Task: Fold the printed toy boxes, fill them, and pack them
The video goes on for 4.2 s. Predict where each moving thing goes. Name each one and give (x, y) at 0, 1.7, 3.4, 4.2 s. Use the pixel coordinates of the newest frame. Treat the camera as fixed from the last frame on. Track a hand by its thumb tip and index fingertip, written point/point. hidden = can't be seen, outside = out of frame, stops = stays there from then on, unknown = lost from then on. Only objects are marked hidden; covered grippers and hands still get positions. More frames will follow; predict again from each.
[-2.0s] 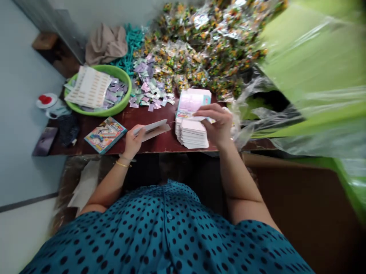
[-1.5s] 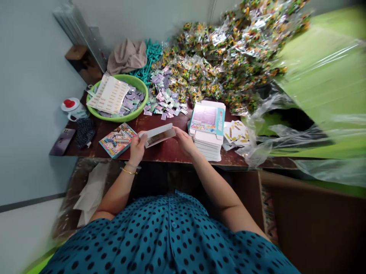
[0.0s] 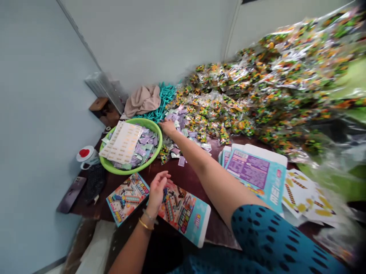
printed toy box: (183, 211) (183, 211) (183, 211) (171, 196)
teal plastic tool: hidden (179, 177) hidden (245, 266)
bag of colorful bricks: hidden (186, 177) hidden (237, 252)
black plastic toy plate: hidden hidden (188, 236) (237, 235)
left hand: (167, 177)/(167, 172) (179, 181)/(183, 174) (191, 248)/(192, 229) (181, 216)/(183, 212)
right hand: (163, 126)/(160, 126) outside (185, 256)/(184, 230) outside/(241, 244)

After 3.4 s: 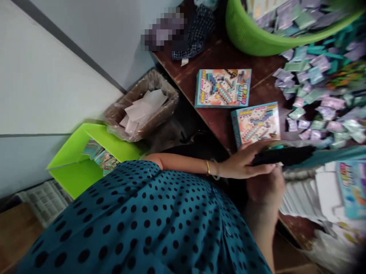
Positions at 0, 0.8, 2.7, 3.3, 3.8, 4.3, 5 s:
printed toy box: (257, 126) (270, 118) (280, 131) (282, 144) (282, 143) (289, 130) (221, 74)
black plastic toy plate: (281, 156) (358, 195) (322, 132) hidden hidden hidden hidden
left hand: (279, 163)/(279, 155) (293, 141)/(298, 140) (336, 125)/(314, 117) (319, 139)/(326, 139) (322, 148)/(339, 137) (266, 138)/(280, 120) (190, 141)/(186, 131)
right hand: (270, 162)/(274, 150) (333, 210)/(331, 197) unknown

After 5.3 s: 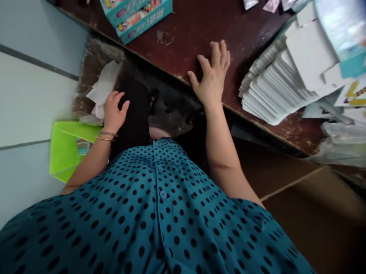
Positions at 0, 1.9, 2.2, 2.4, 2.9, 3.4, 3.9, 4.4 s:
printed toy box: (342, 34) (342, 34) (342, 34) (342, 34) (357, 16) outside (213, 43) (157, 86)
black plastic toy plate: hidden (162, 83) outside hidden hidden hidden hidden hidden
right hand: (192, 72)/(197, 54) (157, 91)/(158, 83) unknown

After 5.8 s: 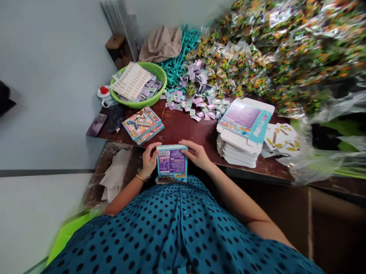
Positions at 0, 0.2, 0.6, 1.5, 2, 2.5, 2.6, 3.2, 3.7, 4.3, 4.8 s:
printed toy box: (172, 163) (174, 162) (189, 135) (165, 143) (185, 140) (180, 134) (184, 135) (180, 139) (185, 133) (177, 129) (181, 121)
white and yellow leaflet: (282, 137) (282, 137) (282, 137) (282, 137) (282, 137) (285, 135) (288, 134) (285, 129) (272, 122) hidden hidden
left hand: (158, 148)/(161, 145) (159, 148)/(162, 148) (152, 135)/(157, 127) (186, 156)/(189, 147) (184, 139)/(189, 137) (174, 131)/(178, 130) (178, 133)/(181, 131) (172, 137)/(176, 136) (173, 129)/(177, 130) (162, 122)/(168, 124) (187, 148)/(190, 140)
right hand: (183, 148)/(179, 142) (182, 150)/(179, 143) (178, 155)/(176, 143) (204, 159)/(199, 153) (204, 155)/(196, 146) (269, 142)/(273, 136) (271, 143)/(271, 139) (271, 138)/(266, 137) (297, 119)/(286, 119) (188, 125)/(183, 119) (328, 126)/(348, 130)

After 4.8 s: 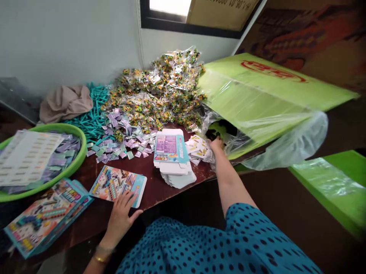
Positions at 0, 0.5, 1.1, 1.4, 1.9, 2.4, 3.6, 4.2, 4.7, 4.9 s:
black plastic toy plate: hidden (158, 156) (110, 184) (111, 178) (122, 175) (132, 180) (134, 185) hidden hidden hidden
teal plastic tool: hidden hidden (97, 131) (115, 181) (121, 181) hidden (132, 187) hidden hidden hidden
bag of colorful bricks: hidden hidden hidden hidden (128, 120) (124, 186) (128, 186) hidden hidden hidden
left hand: (139, 204)/(138, 193) (133, 176)/(136, 165) (102, 181)/(111, 176) (114, 173)/(118, 171) (112, 168)/(121, 167) (126, 183)/(128, 177) (126, 192)/(128, 180) (93, 188)/(106, 172) (113, 179)/(116, 171) (116, 180)/(120, 173)
right hand: (209, 137)/(216, 135) (162, 153)/(160, 158) (97, 133)/(96, 135) (118, 168)/(114, 171) (128, 128)/(128, 129) (133, 186)/(133, 175) (137, 182)/(137, 168) (135, 167)/(126, 162) (127, 174)/(115, 173) (124, 178)/(117, 175)

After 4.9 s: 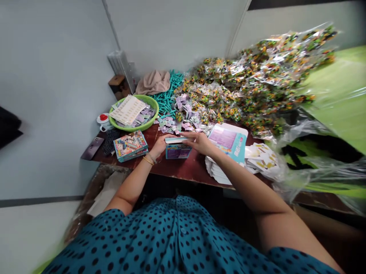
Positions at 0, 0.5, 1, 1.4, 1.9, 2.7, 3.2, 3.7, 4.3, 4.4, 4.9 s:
printed toy box: (178, 148) (176, 148) (133, 138) stops
printed toy box: (228, 142) (228, 142) (228, 142) (225, 139) (234, 131) (174, 171) (167, 180) (168, 178) (170, 179) (169, 180) (167, 174)
left hand: (175, 140)/(178, 138) (171, 149)/(174, 142) (141, 151)/(138, 141) (176, 153)/(177, 150) (218, 134)/(218, 135) (169, 151)/(164, 143) (158, 159)/(156, 147) (160, 158)/(163, 151) (165, 165)/(159, 154) (164, 165)/(161, 159) (152, 157)/(156, 158)
right hand: (182, 140)/(177, 137) (185, 147)/(179, 142) (203, 148)/(211, 138) (208, 151)/(211, 152) (241, 141)/(249, 139) (189, 159)/(187, 150) (177, 154)/(175, 155) (168, 160)/(165, 158) (172, 160)/(169, 160) (173, 163)/(169, 163) (173, 164)/(175, 153)

